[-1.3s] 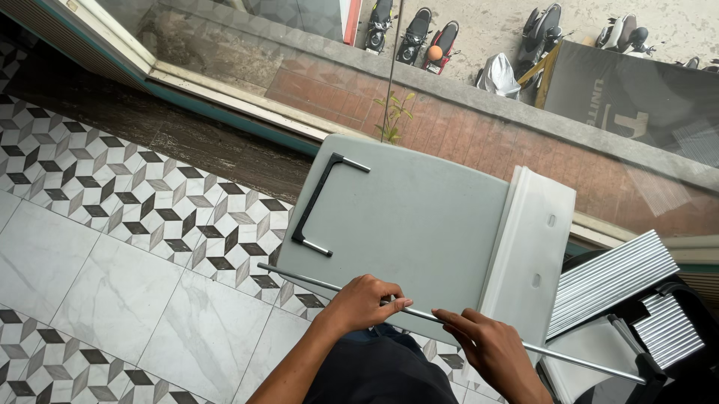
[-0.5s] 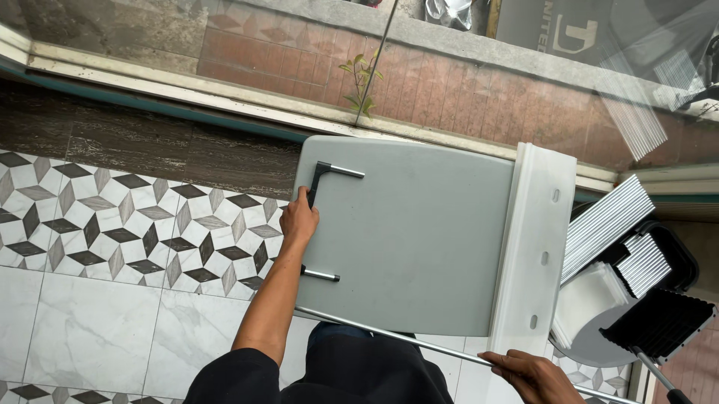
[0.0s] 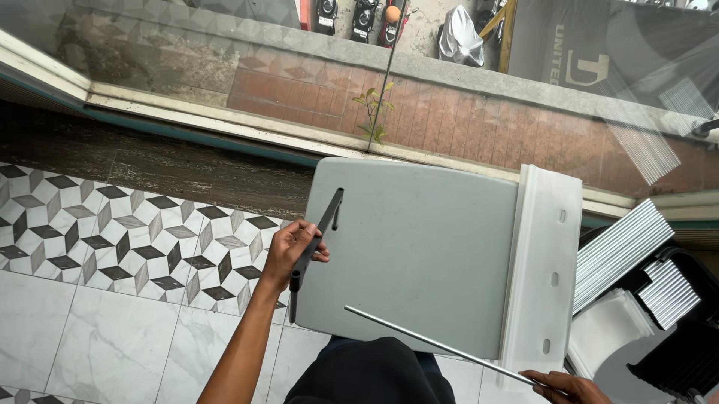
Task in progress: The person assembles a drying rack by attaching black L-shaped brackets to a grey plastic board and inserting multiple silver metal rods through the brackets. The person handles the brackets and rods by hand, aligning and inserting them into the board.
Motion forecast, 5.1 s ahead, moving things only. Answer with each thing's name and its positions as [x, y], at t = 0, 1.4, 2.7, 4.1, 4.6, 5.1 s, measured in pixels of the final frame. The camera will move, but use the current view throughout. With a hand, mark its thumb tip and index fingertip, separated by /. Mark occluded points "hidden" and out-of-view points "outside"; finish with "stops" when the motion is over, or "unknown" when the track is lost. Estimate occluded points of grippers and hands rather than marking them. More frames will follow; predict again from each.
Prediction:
black bracket with short metal legs: [315, 242] [363, 338] [344, 306] [346, 328] [356, 310] [359, 305]
long silver metal rod: [517, 377] [542, 296] [535, 330] [532, 342] [535, 343] [540, 347]
left hand: [313, 228]/[320, 235] [358, 354]/[350, 324] [354, 281]/[353, 257] [373, 309]/[376, 273] [358, 293]/[370, 275] [368, 282]/[371, 271]
right hand: [536, 388]/[525, 376] [585, 317]/[572, 303] [556, 346]/[550, 339] [480, 330]/[461, 309] [480, 330]/[462, 309] [473, 331]/[453, 299]

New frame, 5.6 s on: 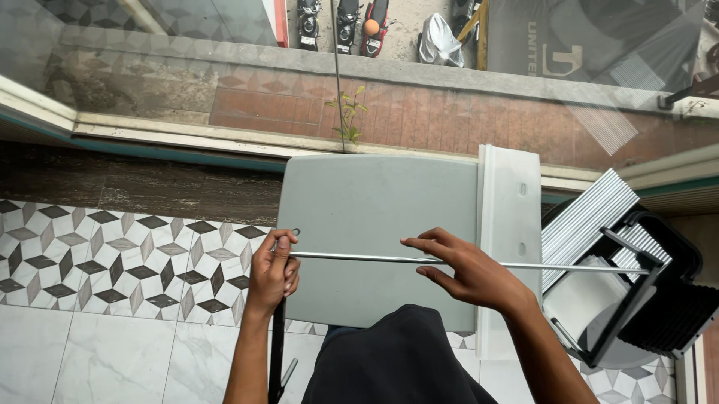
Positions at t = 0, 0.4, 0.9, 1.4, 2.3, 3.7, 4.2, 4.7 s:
black bracket with short metal legs: [277, 325] [202, 308] [213, 315] [231, 290] [241, 254] [273, 234] [283, 232] [273, 235]
long silver metal rod: [466, 263] [373, 236] [391, 236] [410, 234] [378, 207] [407, 199] [412, 189] [402, 180]
black bracket with short metal legs: [627, 309] [542, 263] [574, 292] [580, 307] [510, 257] [542, 246] [545, 241] [551, 217]
left hand: [285, 237]/[298, 244] [193, 232]/[211, 239] [199, 230]/[210, 241] [237, 204]/[245, 219] [244, 192]/[250, 191] [279, 205]/[277, 198] [282, 200]/[291, 198] [267, 202]/[278, 197]
right hand: [419, 271]/[405, 244] [557, 202]/[564, 183] [575, 206]/[563, 224] [585, 224]/[576, 243] [504, 193]/[498, 199] [569, 268]/[568, 268] [538, 282]/[548, 265] [521, 291]/[542, 280]

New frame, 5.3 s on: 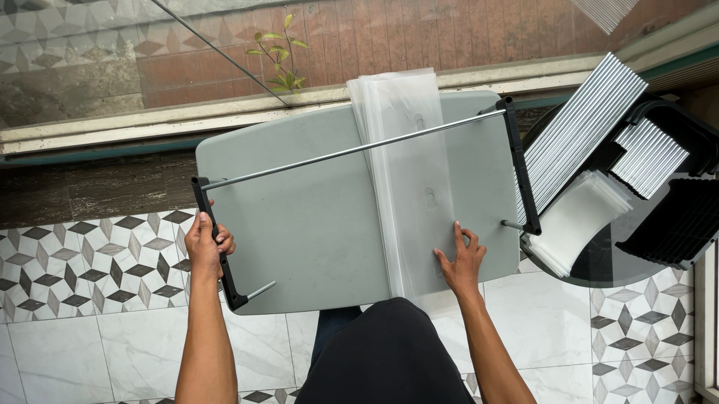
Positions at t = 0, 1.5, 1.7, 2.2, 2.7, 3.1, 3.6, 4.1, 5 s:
black bracket with short metal legs: [218, 244] [219, 221] [224, 215] [232, 215] [233, 221] [235, 224] [236, 221] [227, 220] [195, 227]
long silver metal rod: [354, 149] [354, 153] [360, 152] [362, 156] [336, 174] [321, 171] [319, 166] [308, 159] [338, 139]
black bracket with short metal legs: [520, 166] [510, 183] [512, 181] [516, 193] [455, 224] [410, 215] [409, 206] [420, 194] [503, 157]
stack of translucent plastic sheets: [409, 193] [395, 202] stops
left hand: [202, 211]/[216, 200] [201, 258]/[230, 263] [205, 254]/[233, 263] [206, 254]/[236, 251] [201, 249]/[223, 248] [206, 249]/[221, 246] [208, 247]/[224, 245] [200, 245]/[214, 240] [346, 144]/[355, 134]
right hand: [434, 254]/[455, 226] [522, 206]/[503, 214] [526, 205]/[507, 216] [537, 211]/[549, 200] [263, 198]/[253, 184] [215, 187]/[216, 183] [220, 186]/[223, 182] [263, 182]/[252, 168] [504, 193]/[511, 191]

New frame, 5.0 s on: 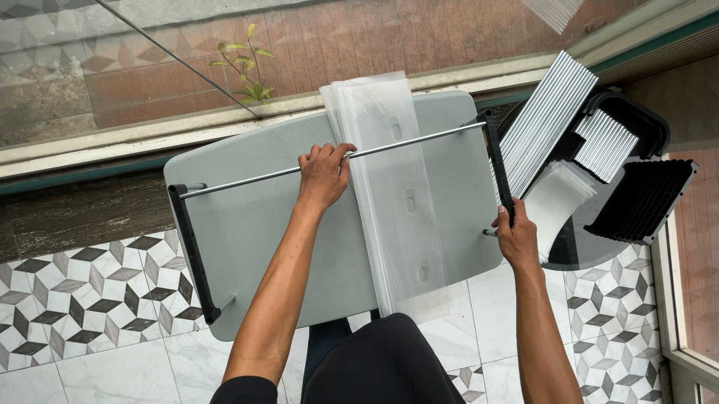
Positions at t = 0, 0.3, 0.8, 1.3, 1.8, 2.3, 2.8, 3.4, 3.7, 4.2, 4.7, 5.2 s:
long silver metal rod: [337, 158] [344, 156] [329, 173] stops
black bracket with short metal legs: [499, 171] [504, 166] [473, 168] stops
left hand: [345, 162]/[353, 152] [349, 160]/[355, 152] [189, 241]/[182, 228] [200, 289]/[182, 269] outside outside outside [447, 375]/[448, 355] [517, 340]/[522, 322] [552, 319]/[552, 299] [515, 265]/[518, 253] [467, 220]/[464, 210]
right hand: [499, 204]/[504, 201] [500, 203]/[500, 201] [498, 211]/[507, 203] [498, 222]/[519, 201] [378, 316]/[378, 281] [376, 332]/[359, 311] [403, 363]/[391, 353] [491, 344]/[481, 339] [545, 325]/[535, 319] [569, 308]/[558, 304] [570, 265]/[560, 261] [553, 248]/[542, 245]

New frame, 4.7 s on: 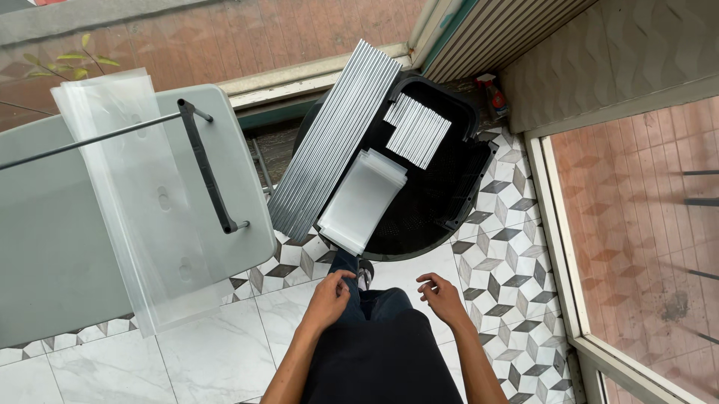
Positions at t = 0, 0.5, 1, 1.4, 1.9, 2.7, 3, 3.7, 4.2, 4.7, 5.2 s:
long silver metal rod: hidden hidden hidden [318, 156] [318, 156] [325, 149] [367, 142] [192, 399] outside outside outside
left hand: [345, 288]/[353, 275] [326, 239]/[324, 229] [308, 203]/[302, 195] [303, 195]/[300, 185] [301, 192]/[300, 183] [302, 192]/[303, 182] [341, 224]/[340, 212] outside outside outside outside
right hand: [426, 287]/[419, 283] [409, 269]/[401, 265] [436, 297]/[430, 296] [442, 305]/[436, 304] [447, 304]/[438, 302] [449, 303]/[441, 300] [431, 296]/[424, 289] [346, 377]/[337, 363] outside outside outside

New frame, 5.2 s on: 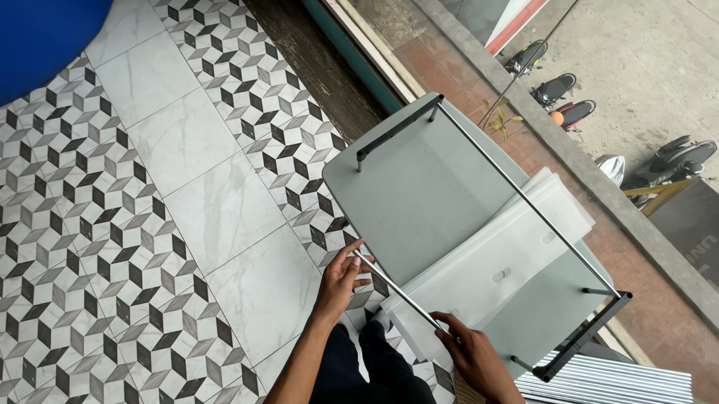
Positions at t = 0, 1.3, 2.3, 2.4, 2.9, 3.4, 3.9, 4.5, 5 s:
black bracket with short metal legs: [399, 127] [402, 114] [410, 116] [409, 116] [409, 116] [406, 115] [429, 95] stops
long silver metal rod: [449, 334] [467, 221] [483, 232] [477, 231] [482, 234] [490, 254] [500, 260] [482, 266] [462, 222]
left hand: [358, 258]/[363, 242] [395, 119]/[403, 117] [405, 120]/[410, 123] [405, 119]/[409, 123] [406, 118]/[410, 122] [404, 117]/[409, 120] [437, 127]/[447, 116] [543, 258]/[550, 274] [530, 252]/[546, 252]
right hand: [438, 332]/[435, 315] [439, 190]/[441, 183] [449, 194]/[444, 199] [445, 195]/[445, 193] [448, 193]/[441, 202] [453, 205]/[446, 215] [426, 219]/[425, 219] [375, 257]/[376, 259] [561, 292]/[564, 283]

